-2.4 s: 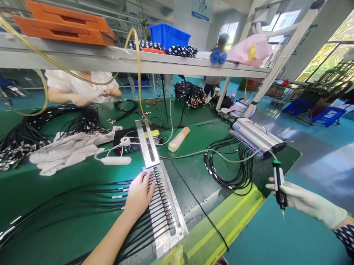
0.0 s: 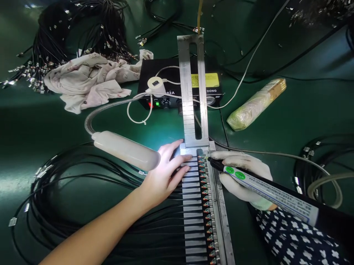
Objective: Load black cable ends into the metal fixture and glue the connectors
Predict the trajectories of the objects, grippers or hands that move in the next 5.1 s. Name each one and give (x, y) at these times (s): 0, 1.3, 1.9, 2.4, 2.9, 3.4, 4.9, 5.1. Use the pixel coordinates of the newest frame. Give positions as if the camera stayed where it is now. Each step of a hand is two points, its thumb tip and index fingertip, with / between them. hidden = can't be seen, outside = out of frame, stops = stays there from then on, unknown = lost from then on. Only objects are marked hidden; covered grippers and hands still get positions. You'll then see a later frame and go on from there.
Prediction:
black glue dispenser syringe: (271, 194) (274, 195) (270, 191) (277, 142) (277, 140) (274, 146) (337, 247) (312, 222)
right hand: (217, 173)/(220, 164) (217, 174)/(221, 167) (219, 171)/(223, 165) (252, 136)/(248, 137) (272, 128)/(254, 129) (260, 132)/(239, 129) (335, 233)/(294, 209) (317, 206)/(277, 194)

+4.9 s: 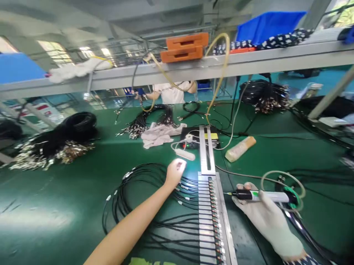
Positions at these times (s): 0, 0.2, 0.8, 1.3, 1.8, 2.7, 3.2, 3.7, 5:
black glue dispenser syringe: (264, 197) (253, 186) (243, 174) (245, 173) (245, 173) (245, 172) (214, 181) (200, 181) (263, 190)
pale pink cloth rag: (159, 135) (159, 135) (159, 135) (159, 135) (158, 135) (159, 142) (160, 149) (161, 152) (161, 141)
left hand: (183, 162)/(185, 163) (168, 143)/(165, 141) (167, 149)/(165, 144) stops
right hand: (259, 187)/(249, 185) (252, 178)/(239, 177) (233, 172)/(229, 170) (235, 172)/(232, 171) (232, 172)/(231, 171) (242, 168)/(239, 168) (200, 176)/(198, 172) (184, 176)/(184, 170) (252, 181)/(246, 177)

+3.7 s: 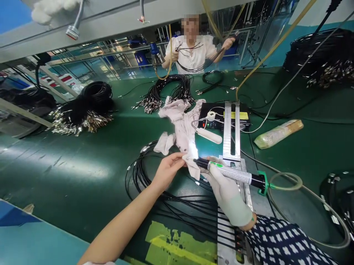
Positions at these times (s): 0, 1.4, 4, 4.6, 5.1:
black glue dispenser syringe: (231, 173) (327, 200) (334, 203) (322, 199) (304, 186)
pale pink cloth rag: (183, 132) (179, 119) (182, 113) stops
left hand: (186, 160)/(187, 154) (178, 111)/(176, 111) (188, 125)/(186, 120) (184, 123)/(181, 120) (207, 161)/(207, 163)
right hand: (210, 164)/(208, 156) (309, 184)/(296, 176) (340, 188)/(307, 181) (330, 187)/(299, 178) (269, 174)/(263, 168)

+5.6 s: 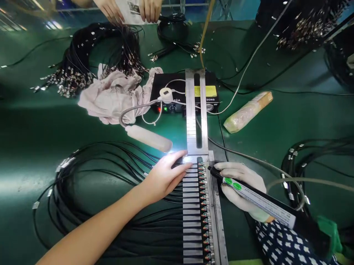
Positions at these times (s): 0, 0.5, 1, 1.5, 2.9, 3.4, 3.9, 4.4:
black glue dispenser syringe: (264, 206) (258, 200) (259, 201) (260, 201) (259, 200) (259, 199) (261, 198) (261, 205)

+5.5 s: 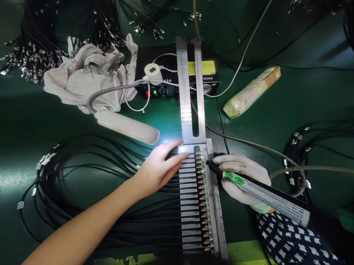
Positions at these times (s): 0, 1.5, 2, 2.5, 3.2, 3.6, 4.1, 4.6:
black glue dispenser syringe: (267, 197) (270, 208) (269, 204) (282, 220) (271, 213) (273, 217) (272, 213) (274, 229)
right hand: (221, 175)/(219, 170) (222, 184)/(220, 178) (221, 182)/(219, 176) (226, 190)/(225, 182) (223, 189)/(221, 181) (223, 191)/(222, 185) (222, 188)/(220, 182) (224, 201)/(223, 191)

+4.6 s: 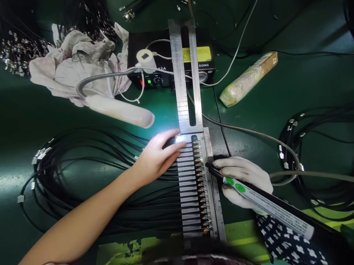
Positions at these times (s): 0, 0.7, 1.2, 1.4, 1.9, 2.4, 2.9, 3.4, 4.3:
black glue dispenser syringe: (268, 205) (269, 204) (268, 198) (267, 198) (269, 216) (268, 213) (270, 213) (270, 210) (272, 219)
right hand: (221, 184)/(220, 175) (221, 183)/(220, 175) (220, 181)/(220, 172) (219, 179)/(219, 170) (221, 190)/(220, 183) (221, 189)/(220, 180) (221, 190)/(221, 182) (220, 187)/(220, 179) (222, 194)/(222, 186)

